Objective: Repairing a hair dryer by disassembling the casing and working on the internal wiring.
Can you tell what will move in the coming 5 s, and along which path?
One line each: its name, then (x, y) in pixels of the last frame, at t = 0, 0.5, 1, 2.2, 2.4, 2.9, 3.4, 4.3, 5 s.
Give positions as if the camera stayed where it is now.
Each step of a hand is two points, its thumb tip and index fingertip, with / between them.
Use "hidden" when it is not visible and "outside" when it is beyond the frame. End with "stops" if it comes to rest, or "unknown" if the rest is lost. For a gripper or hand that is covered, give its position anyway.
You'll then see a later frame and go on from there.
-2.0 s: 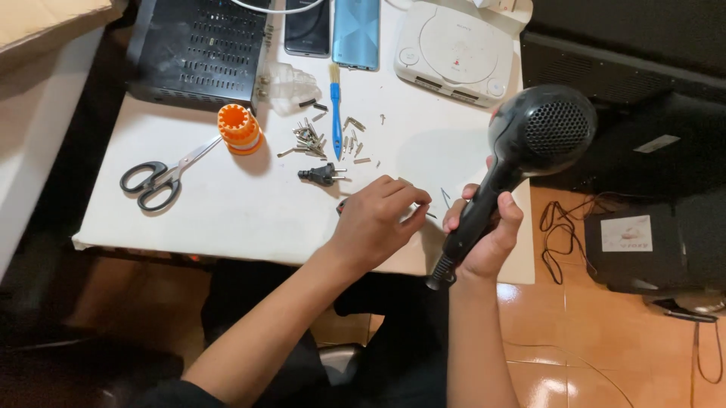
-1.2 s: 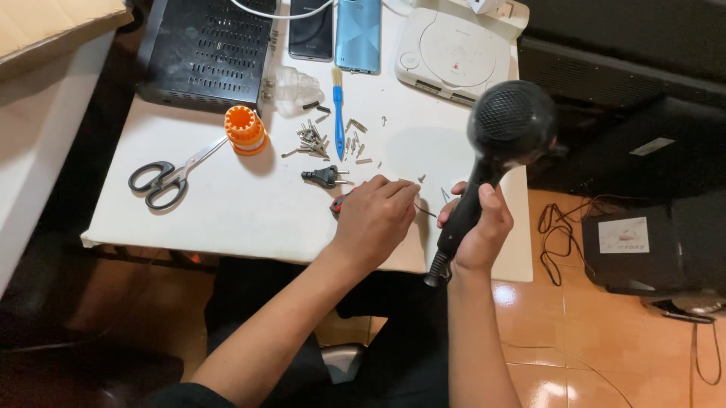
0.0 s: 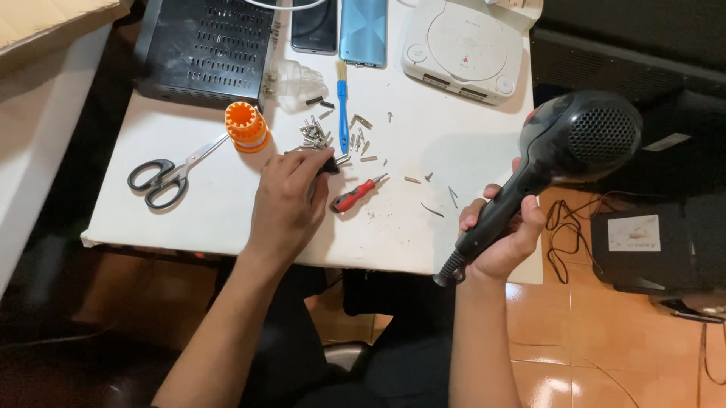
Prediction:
black hair dryer: (558, 159) (508, 144) (509, 144) (536, 151) (534, 149) (564, 171) (548, 173) (548, 163) (523, 149)
red screwdriver: (357, 194) (358, 202) (343, 203) stops
small screw: (429, 177) (429, 177) (429, 177) hidden hidden (445, 177) (449, 175) hidden hidden
left hand: (325, 176)/(335, 152) (350, 199)/(355, 189) (347, 204)/(355, 191) (427, 183)/(428, 178) (423, 182)/(424, 180) (441, 181)/(438, 175) (446, 184)/(440, 176) (432, 155)/(454, 156) (421, 152)/(424, 147)
right hand: (536, 200)/(516, 165) (494, 185)/(471, 187) (493, 183)/(465, 189) (514, 195)/(497, 165) (512, 192)/(493, 165) (538, 221)/(510, 171) (532, 234)/(491, 184) (540, 221)/(496, 178) (511, 182)/(476, 196)

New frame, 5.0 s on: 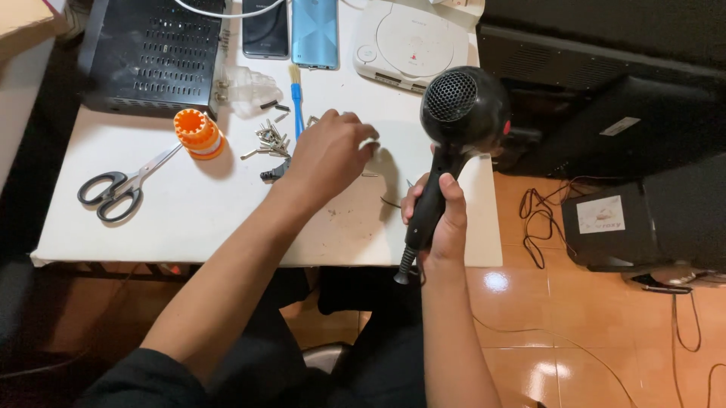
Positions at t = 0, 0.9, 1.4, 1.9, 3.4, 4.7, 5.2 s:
black hair dryer: (459, 134) (424, 127) (420, 128) (419, 133) (417, 131) (405, 133) (410, 132)
left hand: (371, 145)/(374, 140) (386, 73)/(409, 78) (368, 53)/(412, 75) (360, 148)/(365, 157) (402, 173)/(399, 169) (393, 181)/(392, 174) (378, 182)/(380, 169)
right hand: (452, 166)/(423, 183) (395, 183)/(400, 189) (416, 185)/(399, 181) (410, 179)/(401, 185) (408, 183)/(404, 177) (396, 188)/(390, 183) (404, 181)/(399, 180)

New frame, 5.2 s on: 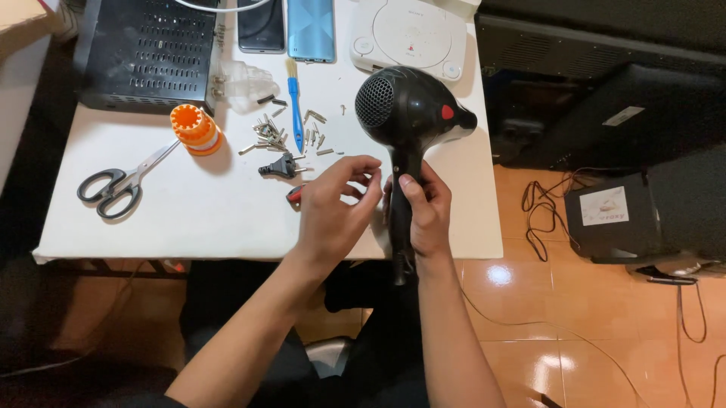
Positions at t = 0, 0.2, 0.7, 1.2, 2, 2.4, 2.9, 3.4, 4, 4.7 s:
red screwdriver: (296, 195) (326, 185) (305, 188) (328, 177) (351, 168) (354, 167) (351, 162) (356, 163) (354, 161) (359, 152)
left hand: (376, 175)/(377, 162) (330, 183)/(339, 177) (311, 200)/(313, 181) (323, 185)/(324, 168) (354, 166)/(356, 162) (365, 171)/(357, 153) (365, 165)/(348, 138) (358, 167)/(348, 126) (337, 152)/(354, 135) (354, 158)/(344, 130)

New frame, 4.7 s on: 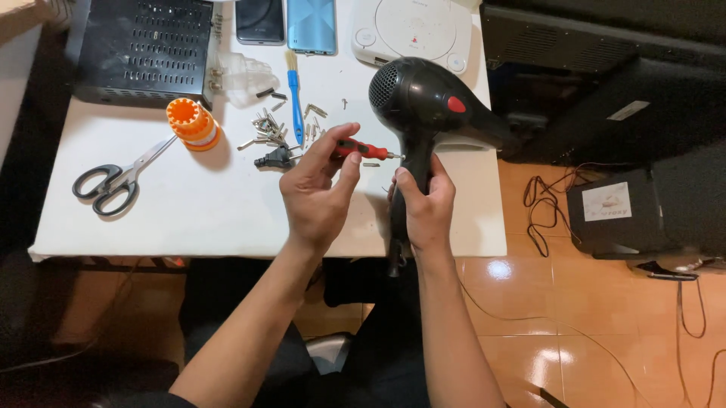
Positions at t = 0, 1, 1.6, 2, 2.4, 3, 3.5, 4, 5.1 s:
red screwdriver: (364, 150) (364, 162) (348, 170) (315, 180) (299, 152) stops
black power plug: (277, 158) (277, 158) (277, 158) (277, 158) (274, 164) (282, 169) (259, 153) (301, 191) (301, 191)
left hand: (358, 155)/(347, 126) (363, 158)/(368, 129) (356, 161)/(373, 158) (335, 186)/(331, 174) (256, 176)/(270, 147) (265, 177)/(276, 154) (241, 161)/(241, 144) (261, 163)/(275, 144) (264, 144)/(273, 139)

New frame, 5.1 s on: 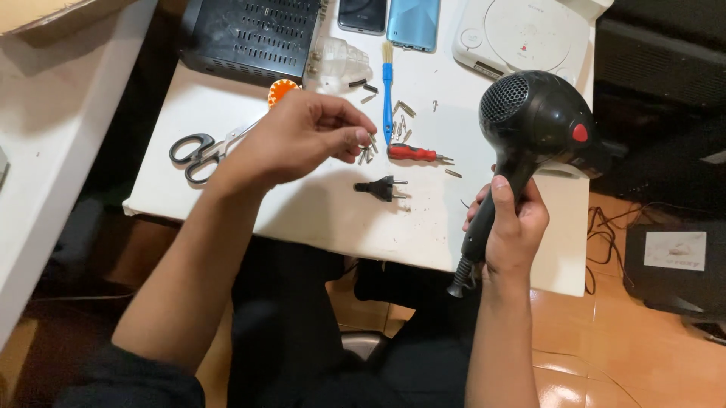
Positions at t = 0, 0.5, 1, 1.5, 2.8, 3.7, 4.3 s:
silver screwdriver bit: (372, 138) (347, 141) (334, 141) (341, 144) (288, 90) (283, 86) (276, 86)
left hand: (366, 137)/(373, 133) (320, 154)/(338, 143) (340, 172)/(340, 161) (336, 151)/(333, 140) (280, 96)/(287, 91) (279, 96)/(285, 84) (267, 87)/(273, 86)
right hand: (499, 177)/(493, 174) (499, 176)/(493, 173) (499, 177)/(493, 173) (500, 177)/(494, 174) (500, 177)/(494, 181) (495, 177)/(489, 186) (496, 176)/(489, 188)

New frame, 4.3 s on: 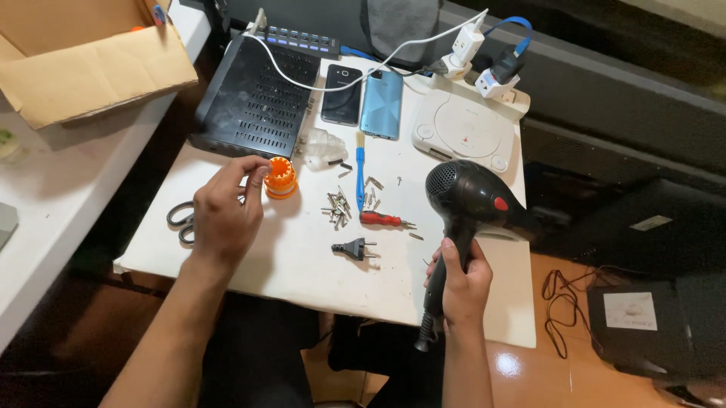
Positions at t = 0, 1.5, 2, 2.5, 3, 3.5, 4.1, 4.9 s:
orange bit holder: (280, 177) (280, 177) (285, 179) (303, 194) (309, 202) stops
silver screwdriver bit: (344, 173) (344, 173) (344, 173) (344, 173) (344, 173) (320, 169) (277, 161) (298, 187)
left hand: (263, 167)/(267, 166) (267, 169)/(272, 163) (272, 173)/(276, 166) (290, 189)/(296, 168) (301, 195)/(318, 184) (338, 172)/(342, 168) (295, 163)/(295, 153) (298, 186)/(297, 183)

